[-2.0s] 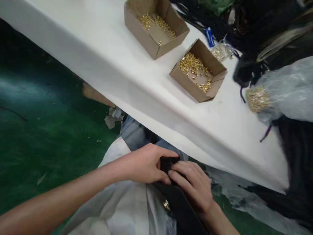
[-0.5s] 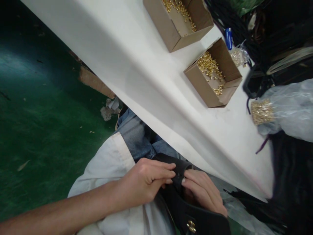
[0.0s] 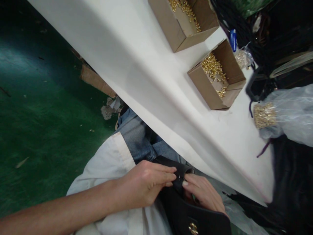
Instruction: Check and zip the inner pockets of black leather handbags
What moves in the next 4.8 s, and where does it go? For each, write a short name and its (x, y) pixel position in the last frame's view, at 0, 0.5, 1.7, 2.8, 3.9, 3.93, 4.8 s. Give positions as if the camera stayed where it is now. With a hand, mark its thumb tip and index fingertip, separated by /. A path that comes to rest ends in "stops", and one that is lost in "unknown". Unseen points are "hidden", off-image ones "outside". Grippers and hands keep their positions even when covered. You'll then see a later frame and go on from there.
black leather handbag with gold clasp: (188, 208) (184, 211) (180, 200) (180, 208) (179, 213) stops
left hand: (170, 183)/(180, 179) (174, 183)/(169, 185) (164, 175)/(161, 185) (169, 187)/(173, 202) (166, 195)/(176, 199) (166, 195)/(177, 197) (163, 193)/(173, 200)
right hand: (186, 187)/(179, 187) (178, 187)/(172, 181) (172, 179)/(175, 175) (181, 187)/(176, 189) (188, 201)/(175, 193) (188, 203)/(175, 194) (183, 194)/(175, 192)

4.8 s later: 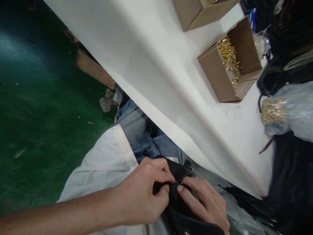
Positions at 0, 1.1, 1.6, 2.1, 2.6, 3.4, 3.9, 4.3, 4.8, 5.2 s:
left hand: (164, 188)/(175, 195) (164, 175)/(166, 184) (164, 176)/(168, 185) (164, 177)/(168, 185) (165, 178)/(169, 186) (166, 177)/(168, 186) (161, 178)/(161, 187) (169, 180)/(169, 187) (167, 180)/(166, 186) (165, 181)/(167, 190)
right hand: (184, 188)/(177, 186) (181, 194)/(173, 190) (176, 195)/(173, 198) (174, 190)/(171, 196) (182, 203)/(172, 197) (175, 207)/(167, 195) (174, 199)/(166, 186) (172, 185)/(172, 187) stops

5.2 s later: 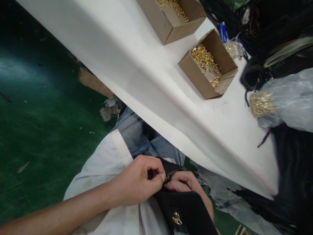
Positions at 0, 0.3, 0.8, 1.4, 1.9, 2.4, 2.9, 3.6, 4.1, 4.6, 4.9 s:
black leather handbag with gold clasp: (185, 202) (185, 202) (180, 208) (177, 214) (176, 213) (182, 205) (186, 202) (185, 201) (183, 204) (174, 214) (173, 215)
left hand: (161, 178)/(163, 187) (160, 179)/(161, 187) (161, 184)/(161, 195) (161, 187)/(160, 199) (160, 188)/(159, 199) (159, 177)/(159, 185) (160, 177)/(159, 184) (160, 178)/(158, 185) (159, 181)/(156, 190) (158, 192)/(156, 203) (159, 194)/(156, 205)
right hand: (169, 183)/(171, 187) (171, 182)/(170, 185) (176, 187)/(168, 188) (173, 190)/(164, 184) (171, 194)/(163, 187) (171, 189)/(164, 182) (170, 187)/(167, 190) (167, 183)/(172, 183) (169, 186)/(166, 190) (171, 190)/(162, 188) (172, 190)/(163, 190)

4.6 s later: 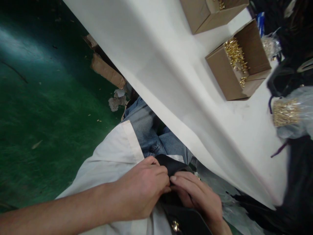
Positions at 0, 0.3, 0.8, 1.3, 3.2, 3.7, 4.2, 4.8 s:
black leather handbag with gold clasp: (182, 208) (182, 208) (185, 211) (188, 211) (192, 213) (186, 212) (191, 218) (189, 221)
left hand: (168, 186)/(165, 195) (169, 188)/(165, 197) (171, 175)/(180, 179) (176, 182)/(186, 182) (167, 194)/(188, 180) (166, 186)/(196, 181) (165, 186)/(199, 178) (177, 194)/(191, 188)
right hand: (179, 185)/(171, 182) (181, 185)/(172, 184) (186, 190)/(178, 188) (186, 193)/(184, 189) (186, 194)/(184, 190) (184, 195)/(178, 181) unknown

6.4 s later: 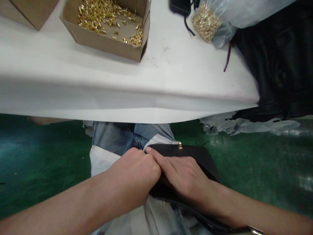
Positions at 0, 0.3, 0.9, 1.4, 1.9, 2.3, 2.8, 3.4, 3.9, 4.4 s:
left hand: (145, 174)/(151, 178) (148, 171)/(150, 175) (142, 169)/(144, 178) (150, 170)/(150, 184) (148, 172)/(152, 184) (146, 175)/(152, 185) (152, 170)/(151, 181) (152, 173)/(161, 168) (149, 170)/(157, 168) (151, 167)/(162, 159)
right hand: (162, 171)/(148, 149) (163, 169)/(155, 157) (169, 175)/(163, 166) (162, 171)/(156, 175) (163, 178)/(157, 180) (163, 179)/(157, 181) (162, 173)/(159, 177) (162, 166)/(159, 164) (161, 163)/(154, 170) (163, 170)/(153, 171)

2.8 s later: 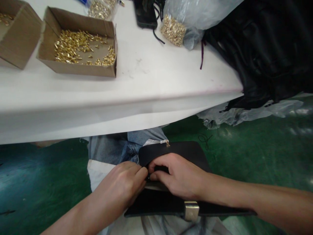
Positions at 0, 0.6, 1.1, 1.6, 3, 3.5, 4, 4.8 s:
black leather handbag with gold clasp: (176, 183) (174, 183) (176, 185) (175, 186) (171, 187) stops
left hand: (143, 175)/(143, 187) (143, 178)/(152, 173) (141, 176)/(148, 172) (141, 173)/(150, 163) (137, 178)/(146, 168) (141, 179)/(149, 173) (140, 192)/(148, 182) (137, 187)/(143, 186)
right hand: (153, 177)/(151, 181) (153, 170)/(151, 169) (151, 167)/(145, 175) (154, 174)/(145, 176) (147, 171)/(139, 175) (149, 167)/(140, 168) (140, 180)/(144, 179) (142, 167)/(139, 169)

